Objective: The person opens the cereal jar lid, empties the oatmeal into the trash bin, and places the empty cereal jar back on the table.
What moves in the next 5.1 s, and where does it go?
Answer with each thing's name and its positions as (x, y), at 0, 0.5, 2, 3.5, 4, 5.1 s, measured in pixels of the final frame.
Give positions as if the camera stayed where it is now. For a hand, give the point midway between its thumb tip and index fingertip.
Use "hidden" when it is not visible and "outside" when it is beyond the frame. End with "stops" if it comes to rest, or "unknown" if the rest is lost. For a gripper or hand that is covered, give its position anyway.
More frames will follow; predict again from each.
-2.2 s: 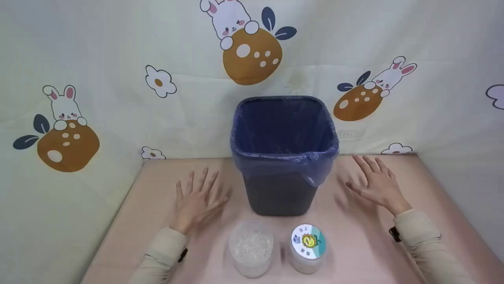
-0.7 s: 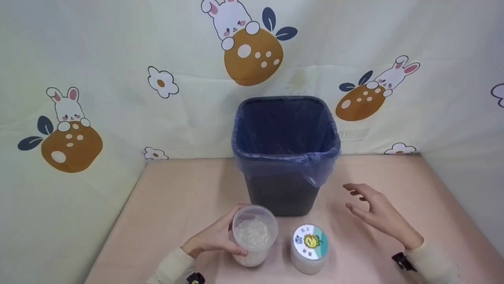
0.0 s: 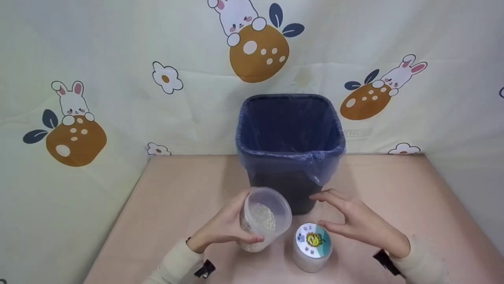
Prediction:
clear plastic oatmeal jar: (261, 222) (274, 226) (281, 237) (277, 229) stops
translucent round jar lid: (268, 211) (286, 220) (299, 234) (297, 225) stops
left hand: (260, 217) (279, 224) (287, 236) (283, 228) stops
right hand: (311, 212) (292, 224) (291, 239) (281, 225) (280, 221) (287, 211)

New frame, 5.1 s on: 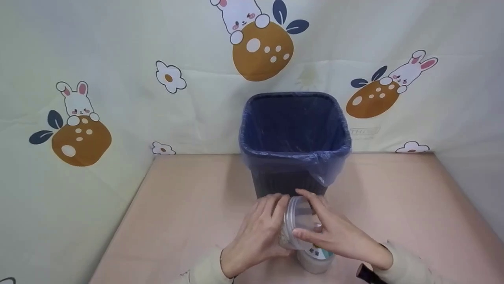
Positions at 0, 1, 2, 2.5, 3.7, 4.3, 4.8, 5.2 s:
clear plastic oatmeal jar: (284, 226) (267, 221) (253, 222) (250, 220) (242, 226) (224, 201) (205, 148) (223, 117)
translucent round jar lid: (303, 223) (328, 219) (354, 220) stops
left hand: (287, 226) (264, 220) (252, 221) (247, 217) (240, 222) (222, 197) (204, 145) (221, 117)
right hand: (292, 212) (315, 225) (342, 222) (340, 216) (335, 119) stops

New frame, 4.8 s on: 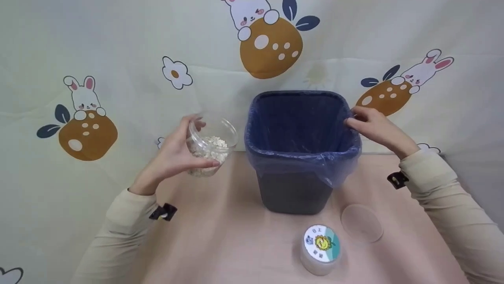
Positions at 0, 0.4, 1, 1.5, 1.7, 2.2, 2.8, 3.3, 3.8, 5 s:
clear plastic oatmeal jar: (210, 146) (229, 115) (232, 100) (234, 98) (234, 97) (236, 97) (238, 96) (241, 95) (243, 95) (246, 95)
left hand: (209, 142) (227, 115) (236, 101) (238, 99) (241, 100) stops

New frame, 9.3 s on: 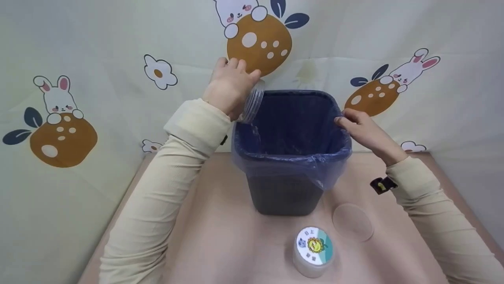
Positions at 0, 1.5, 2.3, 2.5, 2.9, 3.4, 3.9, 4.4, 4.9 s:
left hand: (238, 101) (241, 99) (242, 98) (243, 97) (247, 94) (247, 95) (248, 96) (250, 92) (254, 89)

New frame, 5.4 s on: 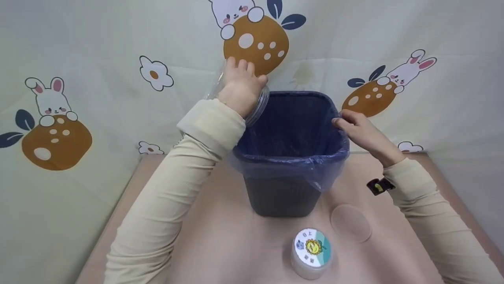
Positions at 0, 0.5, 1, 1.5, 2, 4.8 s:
clear plastic oatmeal jar: (241, 94) (241, 93) (243, 93) (244, 93) (247, 93) (270, 89)
left hand: (248, 91) (253, 90) (255, 89) (254, 91) (256, 95) (291, 89)

